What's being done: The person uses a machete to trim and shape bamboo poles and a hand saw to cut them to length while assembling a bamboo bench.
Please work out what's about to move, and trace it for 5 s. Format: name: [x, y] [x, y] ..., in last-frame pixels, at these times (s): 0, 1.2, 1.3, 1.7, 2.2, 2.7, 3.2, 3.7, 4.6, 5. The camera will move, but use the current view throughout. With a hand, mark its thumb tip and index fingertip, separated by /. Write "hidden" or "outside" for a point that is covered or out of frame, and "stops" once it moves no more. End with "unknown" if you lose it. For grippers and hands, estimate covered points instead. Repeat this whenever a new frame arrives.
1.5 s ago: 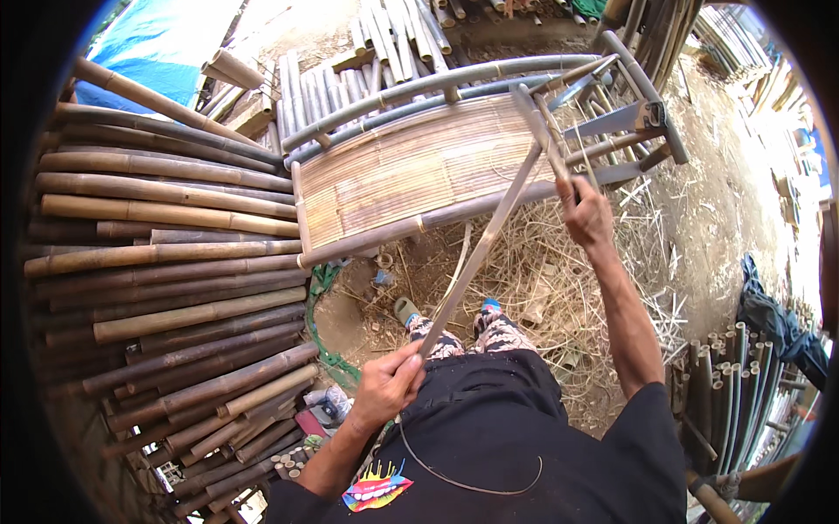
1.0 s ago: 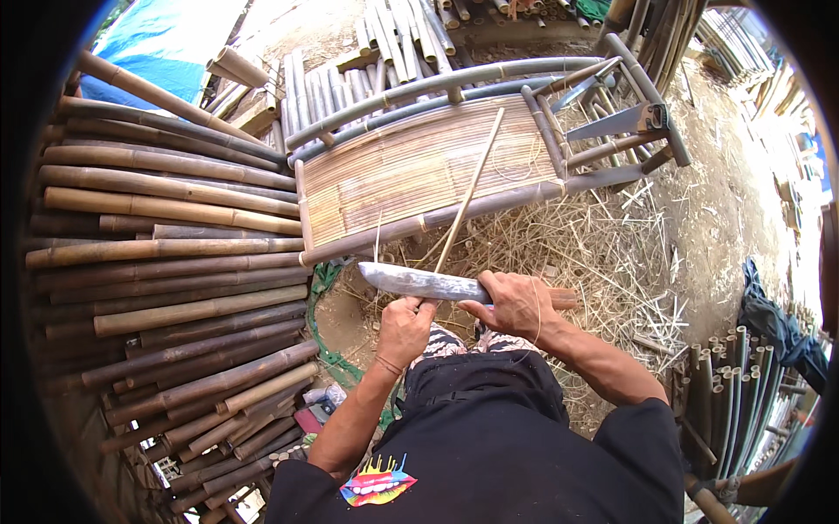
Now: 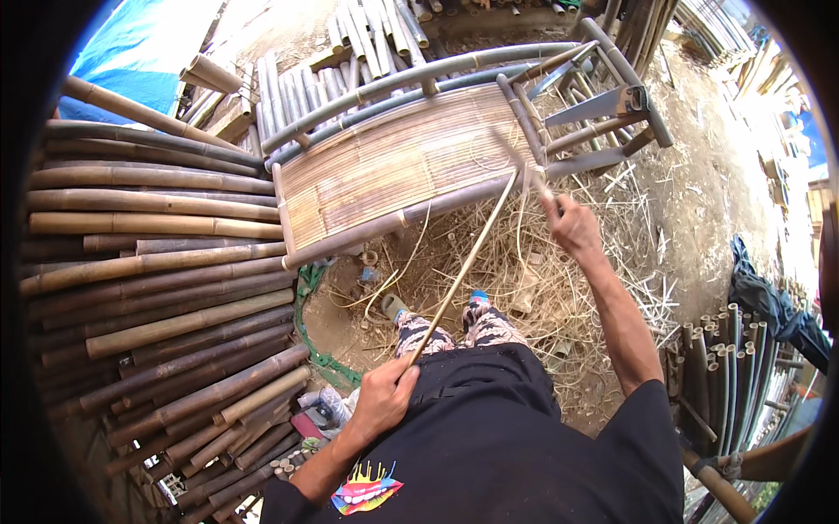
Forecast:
machete with wooden handle: [531, 177] [506, 178] [493, 195] [470, 215] [441, 278] [445, 281] [533, 184] [557, 217] [344, 93] [301, 134]
long thin bamboo strip: [456, 282] [438, 305] [435, 304] [417, 288] [443, 272] [465, 262] [472, 303] [385, 215] [350, 190] [352, 205]
left hand: [411, 369]/[413, 352] [396, 373]/[412, 353] [399, 378]/[409, 355] [403, 324]/[419, 312] [424, 321]/[436, 305] [440, 324]/[449, 309] [440, 367]/[451, 350] [372, 233]/[372, 231] [413, 148]/[414, 157] [436, 157]/[435, 161]
right hand: [546, 199]/[559, 218] [522, 207]/[543, 215] [512, 227]/[531, 230] [491, 243]/[511, 246] [458, 292]/[482, 273] [480, 270]/[498, 256] [557, 204]/[568, 212] [561, 220]/[564, 228] [357, 89]/[347, 90] [305, 135]/[309, 135]

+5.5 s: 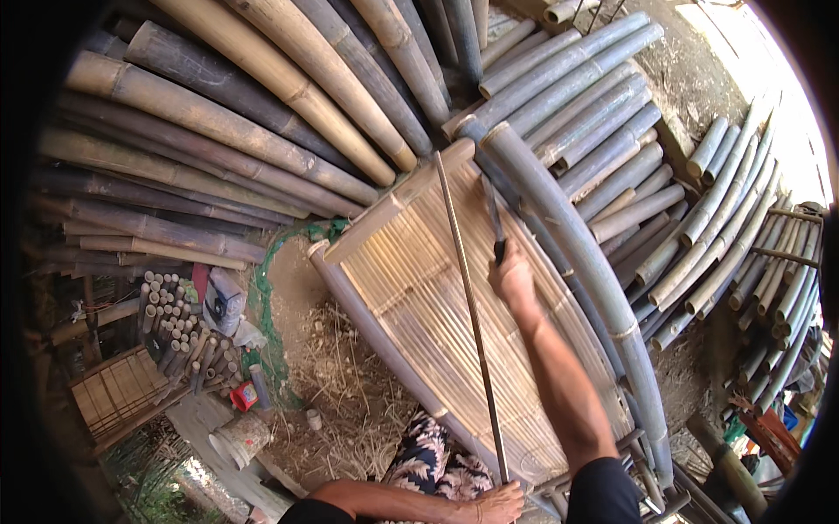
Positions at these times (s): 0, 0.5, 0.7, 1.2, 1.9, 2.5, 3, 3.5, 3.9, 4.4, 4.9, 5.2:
machete with wooden handle: [497, 229] [497, 189] [497, 201] [582, 320] outside [623, 422] [612, 450] [611, 445] [620, 434] [603, 458] [596, 450] [608, 444]
long thin bamboo strip: [475, 327] [486, 324] [502, 334] [525, 330] [613, 395] [608, 372] [607, 371] [604, 365] [603, 362] [603, 362] [610, 382] [624, 404]
left hand: [509, 521]/[505, 518] outside/[509, 522] outside/[505, 519] [547, 508]/[542, 498] [619, 411]/[605, 388] [611, 376]/[598, 356] [605, 375]/[595, 353] [605, 369]/[596, 345] [603, 367]/[595, 341] [604, 369]/[601, 340] [604, 387]/[623, 387] [613, 408]/[625, 418]
right hand: [496, 259]/[516, 241] [500, 221]/[508, 217] [495, 225]/[503, 213] [584, 361]/[595, 333] outside [634, 432]/[628, 427] [619, 457]/[614, 451] [615, 455]/[612, 444] [626, 445]/[624, 436] [604, 473]/[600, 464] [595, 465]/[595, 454] [610, 461]/[610, 452]

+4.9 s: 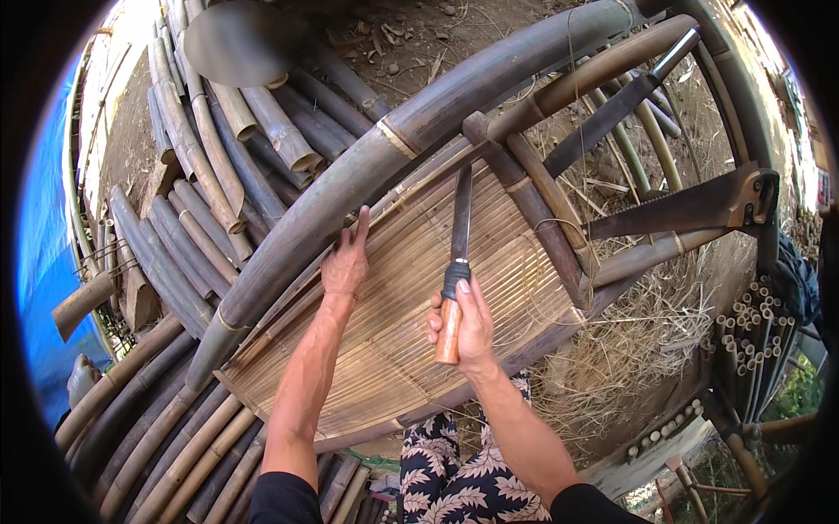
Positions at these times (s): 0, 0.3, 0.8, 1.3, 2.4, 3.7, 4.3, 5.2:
machete with wooden handle: [459, 255] [436, 242] [456, 221] [448, 209] [482, 330] [460, 300] [453, 275] [453, 263]
long thin bamboo strip: [338, 252] [359, 227] [368, 220] [383, 195] [321, 259] hidden hidden hidden
left hand: [355, 251]/[360, 210] [379, 234]/[405, 195] [367, 227]/[391, 187] [384, 202]/[403, 176] [317, 304]/[285, 293] [388, 457]/[389, 455] [513, 346]/[503, 333] [422, 394]/[415, 388]
right hand: [461, 286]/[451, 271] [442, 263]/[428, 260] [468, 224]/[457, 228] [455, 217]/[446, 222] [498, 372]/[507, 346] [584, 369]/[603, 346] [505, 269]/[499, 257] [581, 342]/[590, 316]

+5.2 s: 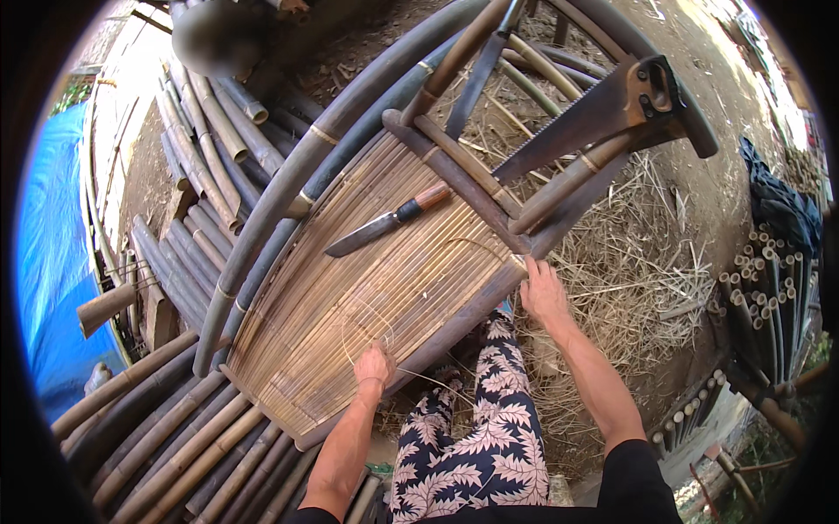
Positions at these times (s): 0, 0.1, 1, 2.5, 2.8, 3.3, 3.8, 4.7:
machete with wooden handle: [389, 221] [389, 221] [580, 284] [537, 243] [567, 380] [529, 312] [517, 423] [549, 391]
pile of bamboo shavings: [616, 262] [616, 262] [616, 262] [615, 320] [621, 344] [605, 362] [591, 381] [620, 363]
left hand: [386, 355]/[382, 352] [383, 359]/[377, 354] [550, 247]/[543, 215] [540, 254]/[538, 214] [540, 248]/[540, 209] [544, 243]/[541, 206] [542, 238]/[539, 203] [546, 248]/[546, 210]
right hand: [526, 283]/[528, 256] [494, 249]/[486, 222] [575, 315]/[586, 301] [539, 258]/[544, 246] [564, 404]/[574, 396] [521, 342]/[533, 331] [509, 444]/[521, 433] [542, 420]/[553, 417]

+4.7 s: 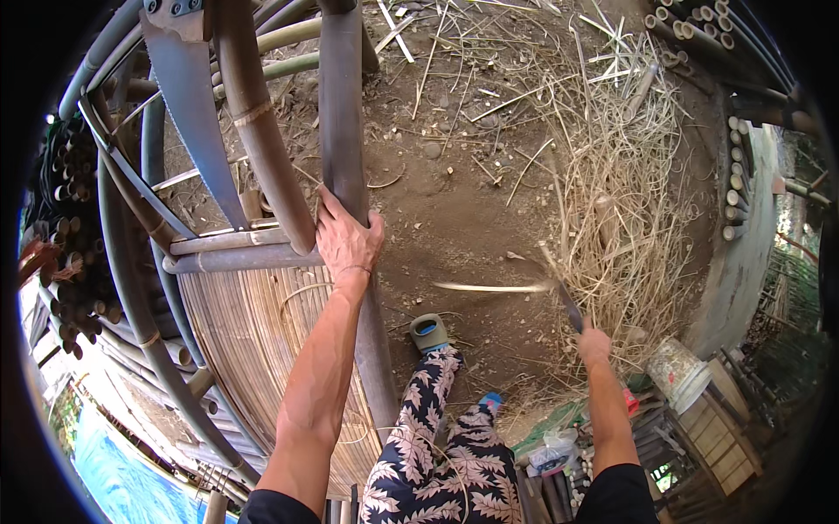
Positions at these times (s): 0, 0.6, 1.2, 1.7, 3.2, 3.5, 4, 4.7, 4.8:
machete with wooden handle: [570, 308] [589, 302] [281, 334] [271, 333] stops
hand saw: [187, 92] [187, 92] [187, 92] [204, 70] [265, 361] [266, 377] stops
short smooth brown bamboo pole: hidden hidden hidden [276, 13] [276, 13] [276, 13] [276, 13] [262, 20] [261, 30]
pile of bamboo shavings: [623, 223] [550, 102] [550, 102] [550, 102] [550, 102] [550, 102] hidden hidden hidden
left hand: [376, 209]/[325, 179] [386, 251]/[356, 226] [403, 428]/[406, 426] [378, 444]/[408, 450] [357, 430]/[363, 423] [80, 228]/[82, 226] unknown
right hand: [587, 343]/[598, 328] [596, 356]/[608, 336] [314, 300]/[307, 296] outside [259, 328]/[247, 330] [168, 280]/[159, 256] outside outside [341, 7]/outside

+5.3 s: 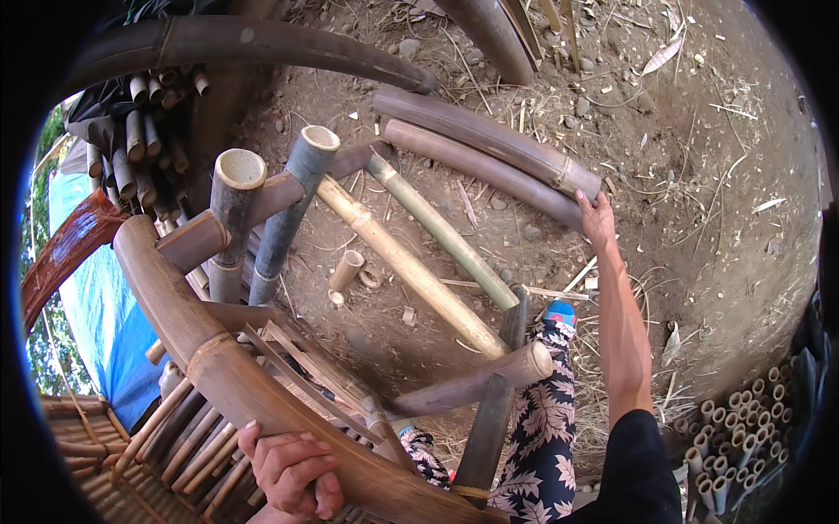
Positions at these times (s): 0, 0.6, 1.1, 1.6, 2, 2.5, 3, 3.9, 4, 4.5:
short smooth brown bamboo pole: [482, 168] [487, 194] outside outside [281, 478] [316, 408] [302, 397] [304, 373] stops
short thick brown bamboo pole with node: [490, 136] [493, 170] hidden hidden [240, 518] [270, 434] [274, 430] [229, 463] [224, 470] [285, 451]
left hand: [332, 475]/[325, 462] [330, 464]/[328, 457] [369, 510]/[363, 473] outside [281, 467]/[282, 447] [306, 402]/[321, 390] [309, 399]/[303, 397] [277, 442]/[278, 420] [294, 454]/[280, 423] [335, 404]/[314, 387]
right hand: [576, 190]/[584, 188] [590, 235]/[593, 231] unknown

